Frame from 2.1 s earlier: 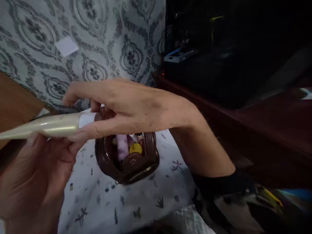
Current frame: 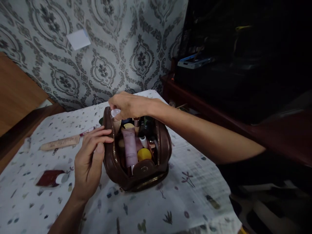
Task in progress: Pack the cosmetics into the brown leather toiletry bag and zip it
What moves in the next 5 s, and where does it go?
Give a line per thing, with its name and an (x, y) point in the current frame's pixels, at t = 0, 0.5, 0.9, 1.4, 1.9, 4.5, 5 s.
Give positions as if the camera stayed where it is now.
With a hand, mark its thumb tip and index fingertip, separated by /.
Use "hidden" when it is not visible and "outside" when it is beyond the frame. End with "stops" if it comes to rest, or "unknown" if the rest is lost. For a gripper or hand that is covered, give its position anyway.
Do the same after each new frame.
pink lip gloss tube: (88, 132) (88, 132) (88, 132) (88, 132) (88, 132) (96, 159) (96, 166)
left hand: (101, 143)/(114, 142) (101, 144)/(113, 143) (102, 145)/(115, 143) (103, 145)/(116, 142) (103, 146)/(113, 139) (95, 163)/(92, 164) (96, 171)/(90, 173)
right hand: (118, 118)/(113, 112) (120, 123)/(115, 116) (118, 121)/(117, 118) (118, 119)/(118, 117) (123, 120)/(115, 111) (152, 113)/(150, 113) unknown

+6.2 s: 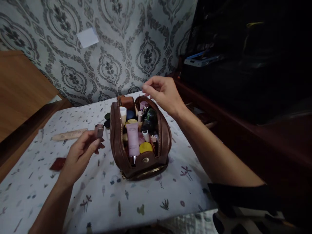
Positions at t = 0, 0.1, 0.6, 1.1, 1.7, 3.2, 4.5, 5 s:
pink lip gloss tube: (99, 133) (100, 131) (103, 125) (110, 122) (129, 112) hidden hidden hidden
left hand: (100, 138)/(101, 136) (102, 136)/(102, 134) (107, 132)/(105, 125) (110, 134)/(107, 124) (110, 141)/(117, 129) (105, 143)/(112, 131) unknown
right hand: (142, 87)/(144, 92) (132, 91)/(135, 96) (106, 121)/(106, 121) (104, 118)/(112, 120) (129, 103)/(131, 108) (127, 123)/(121, 121) (129, 123)/(121, 123) (130, 124)/(122, 123)

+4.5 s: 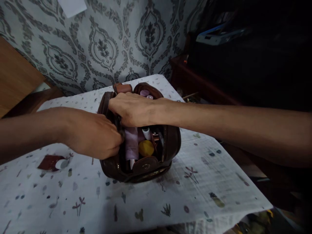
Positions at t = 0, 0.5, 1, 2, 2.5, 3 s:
right hand: (126, 118)/(116, 117) (126, 119)/(117, 117) (127, 119)/(121, 117) (130, 116)/(121, 118) (120, 122)/(114, 120) (124, 122)/(121, 122)

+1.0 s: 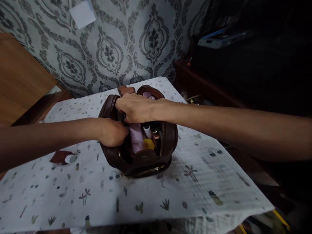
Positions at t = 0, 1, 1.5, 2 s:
right hand: (130, 118)/(124, 117) (132, 116)/(124, 117) (123, 122)/(118, 120) (127, 121)/(124, 122)

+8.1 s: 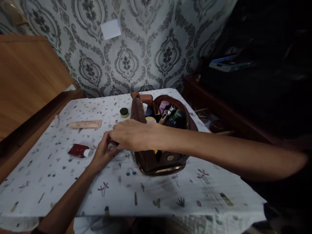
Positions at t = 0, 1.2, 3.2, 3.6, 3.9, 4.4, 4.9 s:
small jar with black lid: hidden (123, 116) (119, 122) (120, 112) (126, 117) (127, 125) (155, 112)
brown leather toiletry bag: (161, 136) (146, 140) (154, 142) (151, 142) (157, 142) stops
left hand: (122, 144)/(117, 136) (131, 135)/(129, 118) (138, 141)/(147, 131) (134, 143)/(141, 131) (122, 131)/(121, 115) (125, 134)/(124, 119) (145, 156)/(152, 136)
right hand: (120, 144)/(120, 143) (123, 120)/(120, 114) (114, 120)/(120, 114) (112, 114)/(120, 104) (125, 122)/(126, 109) (126, 131)/(124, 117) (155, 117)/(151, 101)

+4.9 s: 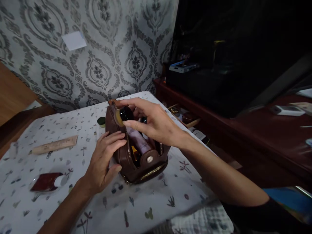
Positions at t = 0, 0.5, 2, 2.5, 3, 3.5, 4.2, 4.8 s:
left hand: (122, 166)/(127, 141) (121, 167)/(122, 146) (118, 166)/(121, 144) (116, 165)/(119, 143) (114, 165)/(119, 143) (114, 164)/(118, 143) (116, 165)/(132, 145) (100, 122)/(94, 116)
right hand: (123, 122)/(117, 105) (125, 126)/(118, 116) (125, 141)/(123, 135) (122, 133)/(120, 135) (129, 136)/(125, 132) (131, 134)/(127, 135) unknown

